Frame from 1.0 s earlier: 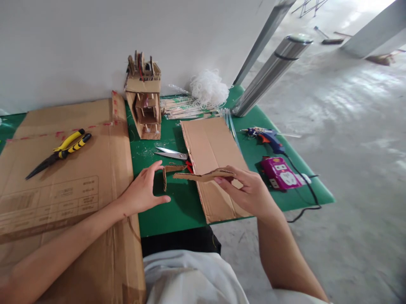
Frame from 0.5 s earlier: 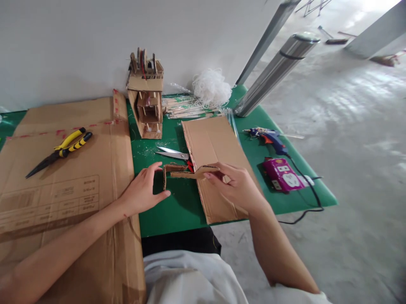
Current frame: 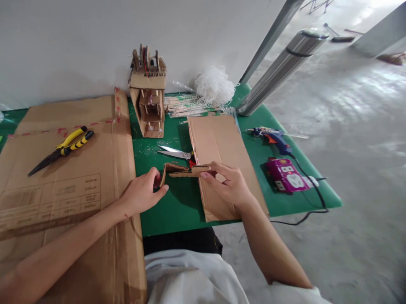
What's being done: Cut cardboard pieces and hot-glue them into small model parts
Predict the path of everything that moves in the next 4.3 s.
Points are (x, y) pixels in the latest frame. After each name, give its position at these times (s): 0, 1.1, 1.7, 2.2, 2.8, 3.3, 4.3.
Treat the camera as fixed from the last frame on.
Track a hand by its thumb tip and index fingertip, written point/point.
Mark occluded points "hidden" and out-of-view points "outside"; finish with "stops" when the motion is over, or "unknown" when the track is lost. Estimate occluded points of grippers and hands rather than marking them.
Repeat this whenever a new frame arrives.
right hand: (203, 174)/(201, 174) (209, 180)/(211, 182) (200, 184)/(200, 183) (198, 185)/(198, 184) (201, 186)/(202, 185) (201, 187)/(202, 186) (199, 187)/(200, 191)

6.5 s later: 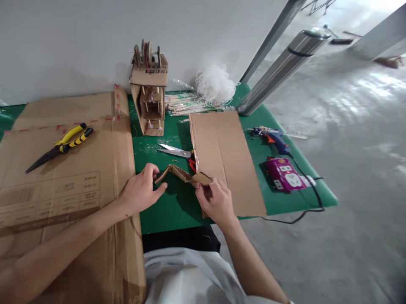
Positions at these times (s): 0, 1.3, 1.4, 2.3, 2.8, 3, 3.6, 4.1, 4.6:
flat L-shaped cardboard piece: (192, 179) (205, 204) (199, 212) (191, 207) (190, 206) (194, 206) (210, 177) (215, 175) (214, 174)
left hand: (164, 184)/(156, 174) (172, 202)/(167, 188) (171, 212)/(167, 202) (169, 210)/(155, 210) (170, 211)/(157, 210) (171, 213)/(161, 209) (155, 186)/(156, 177) (163, 183)/(154, 171) (163, 184)/(158, 174)
right hand: (199, 184)/(201, 189) (215, 203)/(211, 206) (208, 216)/(201, 219) (218, 233)/(213, 233) (228, 252)/(225, 260) (221, 232)/(218, 214) (222, 170)/(225, 181) (227, 171)/(230, 183) (227, 172)/(228, 182)

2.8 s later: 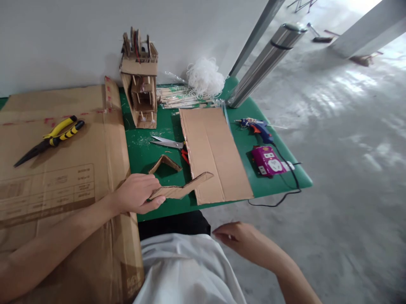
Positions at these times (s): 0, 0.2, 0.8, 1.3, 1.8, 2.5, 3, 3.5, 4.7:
flat L-shaped cardboard piece: (182, 191) (186, 190) (200, 164) (204, 161) (203, 161) (147, 186) (58, 162) (59, 158) (59, 158)
rectangular cardboard sheet: (213, 152) (213, 152) (213, 152) (213, 152) (213, 152) (213, 152) (213, 152) (220, 149) (221, 148)
left hand: (163, 196)/(151, 197) (164, 197)/(154, 196) (148, 174)/(149, 165) (157, 172)/(147, 161) (157, 173)/(151, 164) (132, 161)/(138, 158) (69, 134)/(77, 137) (159, 175)/(147, 172) (151, 173)/(151, 170)
right hand: (218, 233)/(216, 240) (210, 212)/(208, 197) (211, 156)/(214, 168) (216, 158)/(219, 169) (216, 159)/(217, 169) (173, 202)/(168, 187) (191, 158)/(184, 158) (193, 157)/(195, 147) (190, 153)/(188, 146)

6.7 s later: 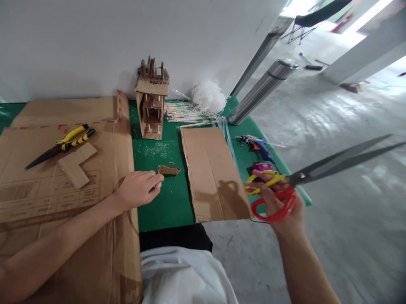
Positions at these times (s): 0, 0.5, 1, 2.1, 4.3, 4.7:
small folded cardboard strip: (166, 171) (169, 178) (174, 197) stops
scissors with red and yellow handles: (298, 178) (245, 183) (270, 182) (223, 179) (227, 200) (242, 191)
rectangular cardboard sheet: (214, 171) (214, 172) (210, 158) (190, 166) stops
left hand: (158, 182)/(159, 182) (157, 181)/(157, 178) (161, 189)/(159, 184) (165, 190)/(162, 191) (166, 211)/(173, 176) (165, 211)/(174, 176)
right hand: (258, 185)/(260, 179) (233, 194)/(247, 190) (237, 189)/(244, 187) (214, 188)/(223, 183) (226, 217)/(229, 189) (256, 208)/(246, 191)

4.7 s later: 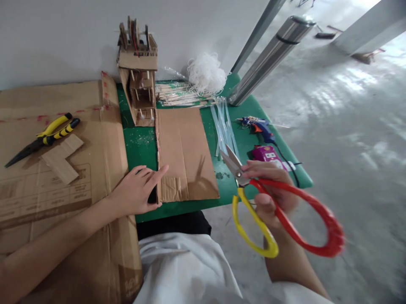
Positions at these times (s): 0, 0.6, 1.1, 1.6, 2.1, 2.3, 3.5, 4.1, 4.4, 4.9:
small folded cardboard strip: (167, 189) (169, 189) (170, 187) (177, 185) (170, 186) stops
scissors with red and yellow handles: (240, 178) (216, 167) (203, 162) (204, 160) (207, 159) (207, 159) (205, 161) (204, 161) (203, 161) (198, 171)
left hand: (161, 201)/(167, 166) (160, 202)/(167, 166) (160, 201)/(169, 167) (182, 234)/(189, 213) (183, 212)/(182, 187) (182, 212)/(183, 187) (177, 201)/(182, 186) stops
right hand: (255, 196)/(245, 178) (213, 143)/(202, 146) (184, 138)/(182, 143) (183, 138)/(184, 144) (183, 142)/(188, 146) (183, 140)/(187, 145) (182, 143)/(185, 149) (179, 144)/(183, 149) (178, 145)/(182, 149) (169, 165)/(175, 160)

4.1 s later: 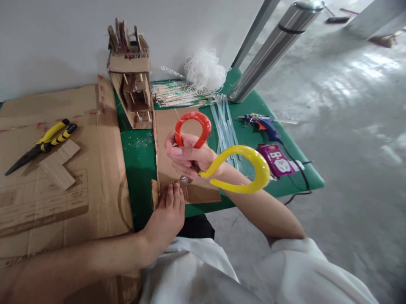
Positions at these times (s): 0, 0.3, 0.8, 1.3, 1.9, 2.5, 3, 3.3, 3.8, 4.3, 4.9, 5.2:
small folded cardboard strip: (165, 191) (165, 190) (165, 191) (164, 191) (164, 191) (165, 192) (165, 192) (160, 189) (136, 166) stops
scissors with red and yellow handles: (196, 168) (195, 169) (189, 179) (184, 171) (185, 168) (188, 174) (215, 157) (215, 160) (227, 159) (240, 186) (249, 189) (240, 196)
left hand: (176, 206)/(181, 190) (177, 206)/(181, 191) (175, 207)/(181, 191) (177, 206)/(181, 191) (178, 205)/(179, 196) (177, 204)/(178, 200) (179, 205)/(177, 200) (171, 202)/(174, 196) (148, 184)/(153, 182) (177, 192)/(165, 192) (173, 189)/(165, 177) (180, 194)/(180, 191)
right hand: (169, 151)/(175, 155) (167, 153)/(174, 155) (157, 175)/(167, 167) (151, 159)/(165, 158) (154, 137)/(177, 148) (159, 144)/(173, 146) (196, 117)/(202, 124) (191, 130)/(196, 133) (205, 134)/(207, 134) (246, 179)/(246, 177) (258, 192)/(268, 172) (248, 197)/(259, 174)

